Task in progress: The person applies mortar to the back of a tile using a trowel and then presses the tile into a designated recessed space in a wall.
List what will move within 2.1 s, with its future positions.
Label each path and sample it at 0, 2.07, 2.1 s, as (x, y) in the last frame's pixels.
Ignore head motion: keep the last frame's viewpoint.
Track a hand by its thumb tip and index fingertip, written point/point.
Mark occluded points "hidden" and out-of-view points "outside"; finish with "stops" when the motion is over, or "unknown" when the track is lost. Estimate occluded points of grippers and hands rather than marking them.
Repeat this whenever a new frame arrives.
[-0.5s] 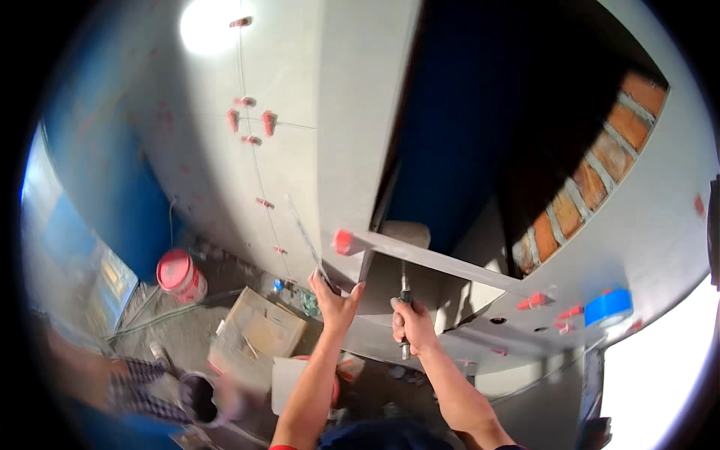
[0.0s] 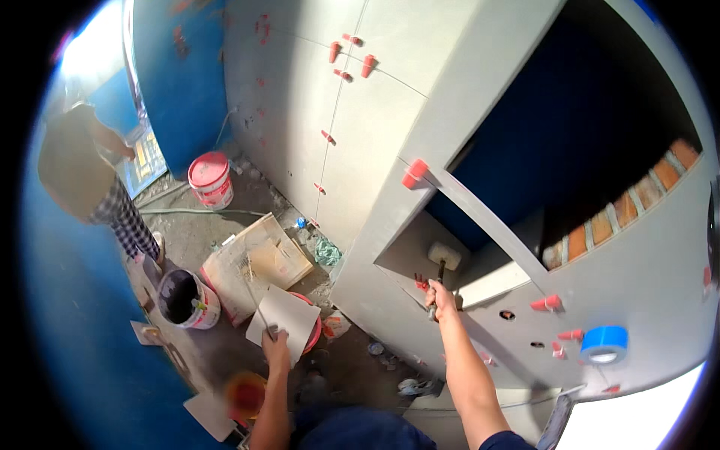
white-headed rubber mallet: (441, 271) (404, 265) (404, 265)
thin steel ruler: (258, 307) (278, 383) (277, 381)
left hand: (282, 331)/(276, 326) (276, 409)/(268, 411) (278, 409)/(270, 411)
right hand: (430, 279)/(433, 289) (375, 410)/(372, 412) (374, 410)/(371, 412)

